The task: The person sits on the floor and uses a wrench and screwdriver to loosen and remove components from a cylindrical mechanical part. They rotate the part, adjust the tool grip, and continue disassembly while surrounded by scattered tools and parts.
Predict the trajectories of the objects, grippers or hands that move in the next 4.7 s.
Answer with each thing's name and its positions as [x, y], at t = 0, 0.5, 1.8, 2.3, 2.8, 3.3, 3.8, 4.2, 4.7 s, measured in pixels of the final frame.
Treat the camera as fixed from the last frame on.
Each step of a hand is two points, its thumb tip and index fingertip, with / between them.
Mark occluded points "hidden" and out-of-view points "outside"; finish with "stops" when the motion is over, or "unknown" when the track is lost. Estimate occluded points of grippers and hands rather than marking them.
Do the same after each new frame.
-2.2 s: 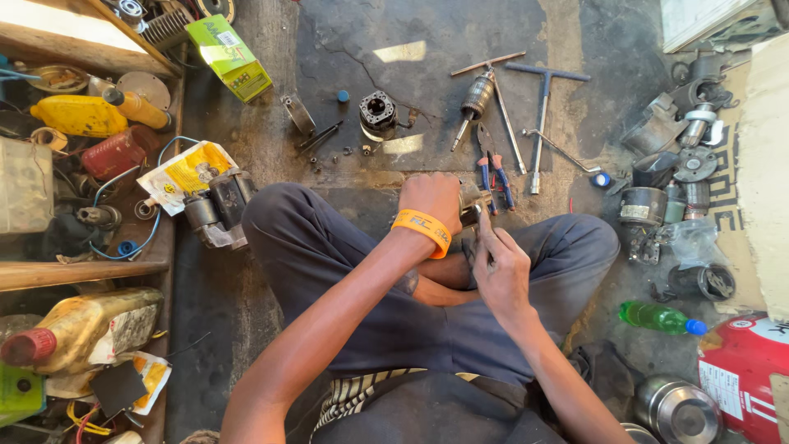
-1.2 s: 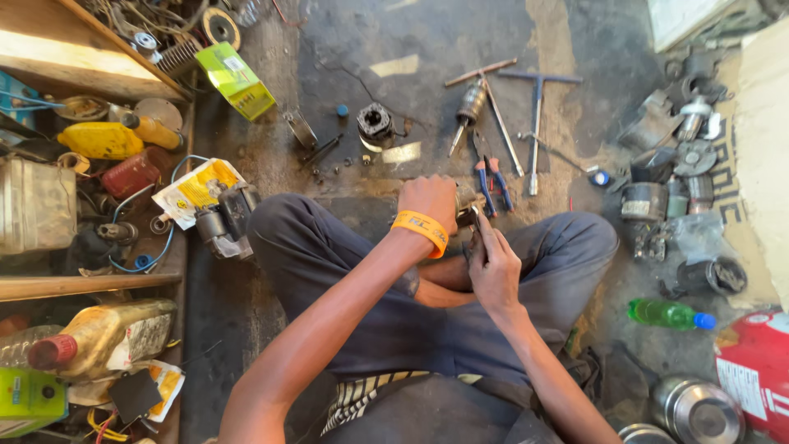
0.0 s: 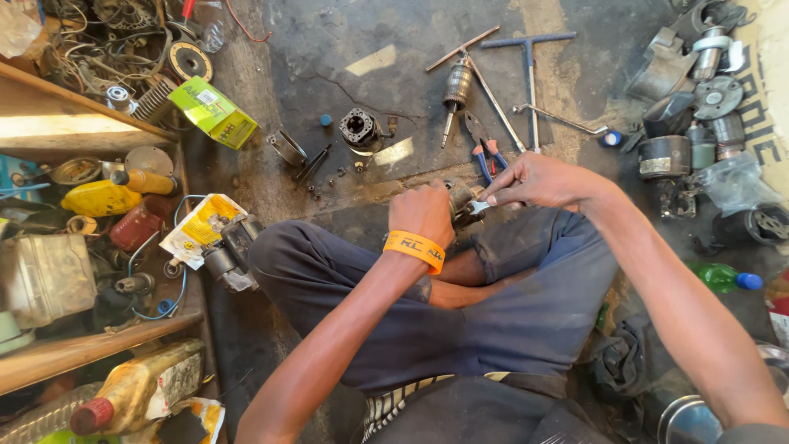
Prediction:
small silver open-end wrench: [491, 202] [493, 210] [476, 219] [476, 215] [476, 217] [493, 226] [500, 232] [493, 221] [482, 221]
right hand: [488, 203]/[477, 200] [489, 213]/[484, 207] [485, 237]/[477, 215] [485, 241]/[478, 213] [485, 242]/[478, 211] [499, 244]/[496, 219] [501, 240]/[491, 221] [492, 228]/[481, 215] [482, 218]/[488, 241]

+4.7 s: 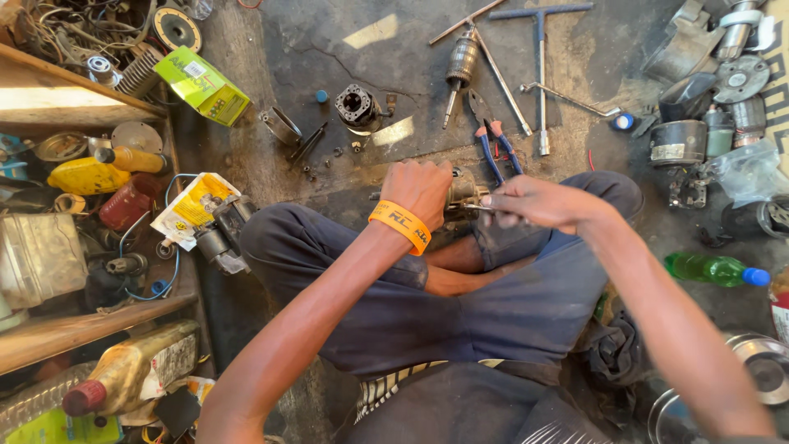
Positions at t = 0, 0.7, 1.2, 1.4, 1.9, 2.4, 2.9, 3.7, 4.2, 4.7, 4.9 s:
small silver open-end wrench: [483, 207] [480, 214] [477, 221] [482, 227] [484, 216] [479, 220] [478, 221] [500, 210] [490, 209] [478, 208] [476, 208]
right hand: [483, 204]/[489, 228] [481, 211]/[490, 238] [478, 221]/[476, 234] [483, 228]/[475, 236] [484, 222]/[487, 247] [481, 222]/[477, 219] [477, 224]/[472, 223] [497, 217]/[492, 201] [487, 212]/[481, 201] [484, 218]/[482, 213] [487, 227]/[479, 212]

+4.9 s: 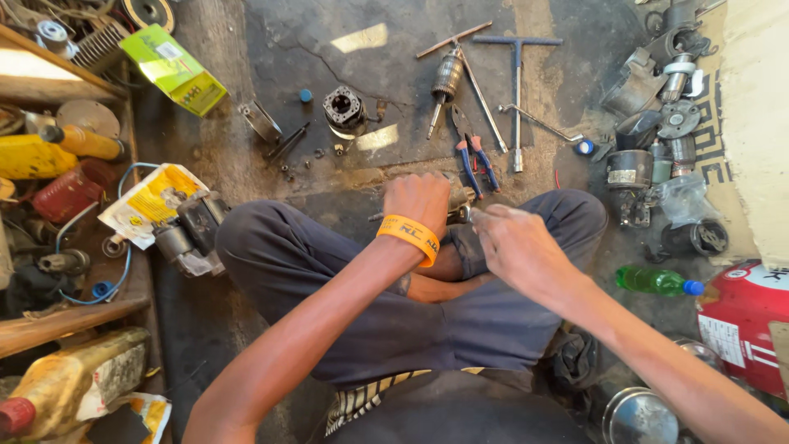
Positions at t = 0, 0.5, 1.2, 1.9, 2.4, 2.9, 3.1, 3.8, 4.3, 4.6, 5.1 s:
cylindrical starter motor housing: [456, 200] [455, 203] [455, 201] [452, 207] [450, 203] [448, 202] [446, 201] [440, 204] [447, 199] [449, 198] [445, 205]
small silver open-end wrench: [472, 215] [479, 215] [479, 215] [468, 215] [472, 219] [466, 218] [463, 218] [464, 215] [479, 210] [473, 209] [488, 216]
left hand: [431, 201]/[431, 193] [434, 195]/[433, 193] [431, 213]/[430, 196] [426, 213]/[426, 197] [422, 213]/[422, 199] [421, 211]/[421, 198] [421, 212]/[420, 197] [418, 217]/[417, 194] [421, 208]/[420, 192] [421, 207]/[419, 193] [426, 219]/[430, 176]
right hand: [482, 232]/[474, 219] [481, 222]/[468, 208] [487, 217]/[473, 208] [476, 229]/[478, 223] [465, 220]/[484, 236] [472, 229]/[471, 220] [468, 228]/[476, 219] [471, 227]/[477, 212] [501, 220]/[476, 194] [495, 226]/[482, 204] [488, 222]/[474, 212]

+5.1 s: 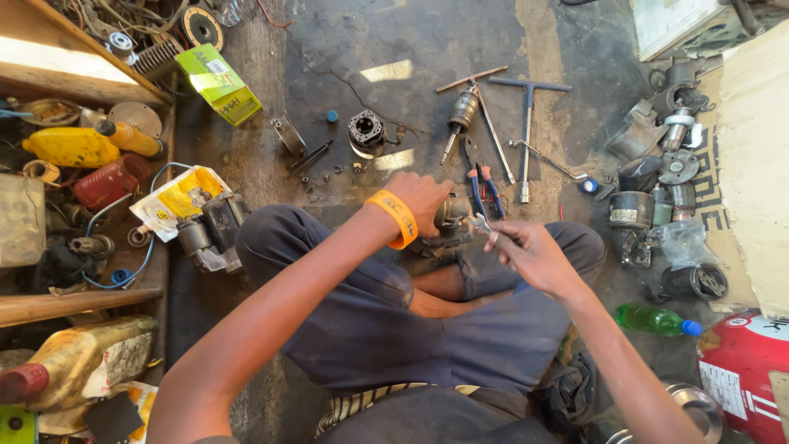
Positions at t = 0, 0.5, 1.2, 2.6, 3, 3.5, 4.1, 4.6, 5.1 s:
cylindrical starter motor housing: [450, 220] [454, 217] [455, 211] [467, 199] [458, 197] [455, 196] [452, 203] [451, 204] [455, 209]
small silver open-end wrench: [491, 232] [477, 225] [471, 245] [490, 231] [489, 198] [495, 206] [466, 87] [470, 94] [474, 100]
motor armature with shaft: [462, 112] [462, 112] [462, 112] [462, 112] [462, 112] [462, 112] [448, 94] [440, 70] [441, 87]
left hand: [432, 231]/[438, 192] [437, 214]/[439, 198] [436, 224]/[439, 195] [447, 207]/[445, 177] [462, 223]/[474, 175] [461, 221]/[474, 175] [447, 225]/[443, 183] [451, 225]/[445, 183] [453, 229]/[446, 186]
right hand: [490, 237]/[477, 228] [488, 226]/[481, 222] [471, 255]/[471, 231] [484, 233]/[480, 225] [480, 206]/[469, 218] [475, 219]/[472, 216] [473, 113]/[457, 92] [444, 99]/[459, 73] [471, 113]/[480, 120]

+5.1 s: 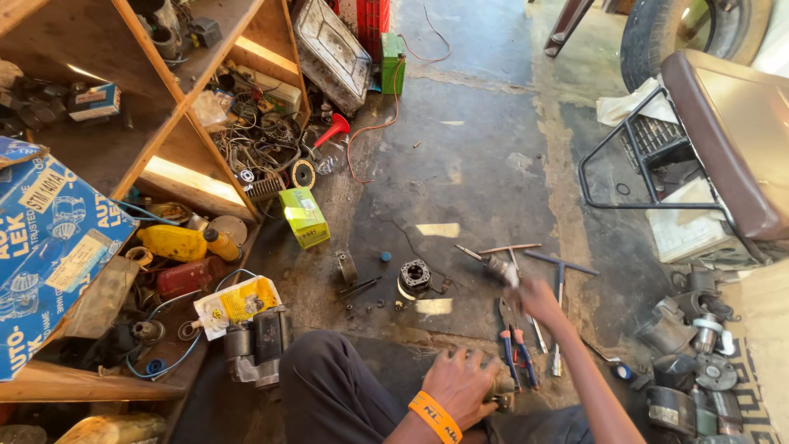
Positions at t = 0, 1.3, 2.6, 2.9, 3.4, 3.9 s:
small silver open-end wrench: [512, 279] [536, 411] [510, 413] [513, 443] [542, 397] [541, 398]
right hand: [509, 289]/[516, 297] [535, 418]/[530, 398] outside/[517, 406] outside/[512, 433] [518, 395]/[524, 403] [523, 401]/[526, 408]

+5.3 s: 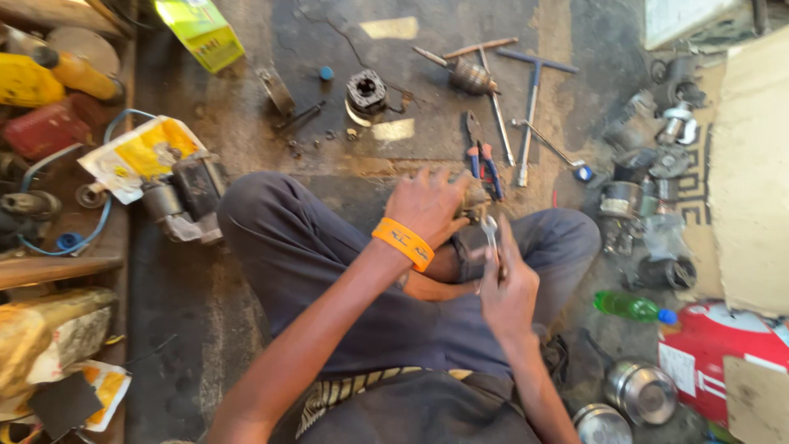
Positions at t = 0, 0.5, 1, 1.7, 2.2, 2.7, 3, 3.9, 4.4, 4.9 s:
small silver open-end wrench: [492, 239] [500, 237] [506, 227] [506, 213] [506, 211] [511, 225] [514, 229] [495, 241] [507, 232] [481, 231]
left hand: [465, 224]/[462, 181] [464, 223]/[462, 176] [467, 220]/[464, 175] [467, 222]/[467, 175] [469, 217]/[463, 175] [474, 223]/[470, 175] [477, 217]/[464, 181] [461, 214]/[466, 183] [459, 201]/[465, 181] [459, 204]/[466, 181]
right hand: [490, 256]/[502, 222] [498, 244]/[494, 229] [489, 224]/[495, 226] [481, 208]/[488, 217] [478, 216]/[488, 218] [511, 236]/[510, 209] [512, 235]/[509, 215] [493, 256]/[500, 226] [512, 240]/[498, 210] [478, 238]/[487, 222]

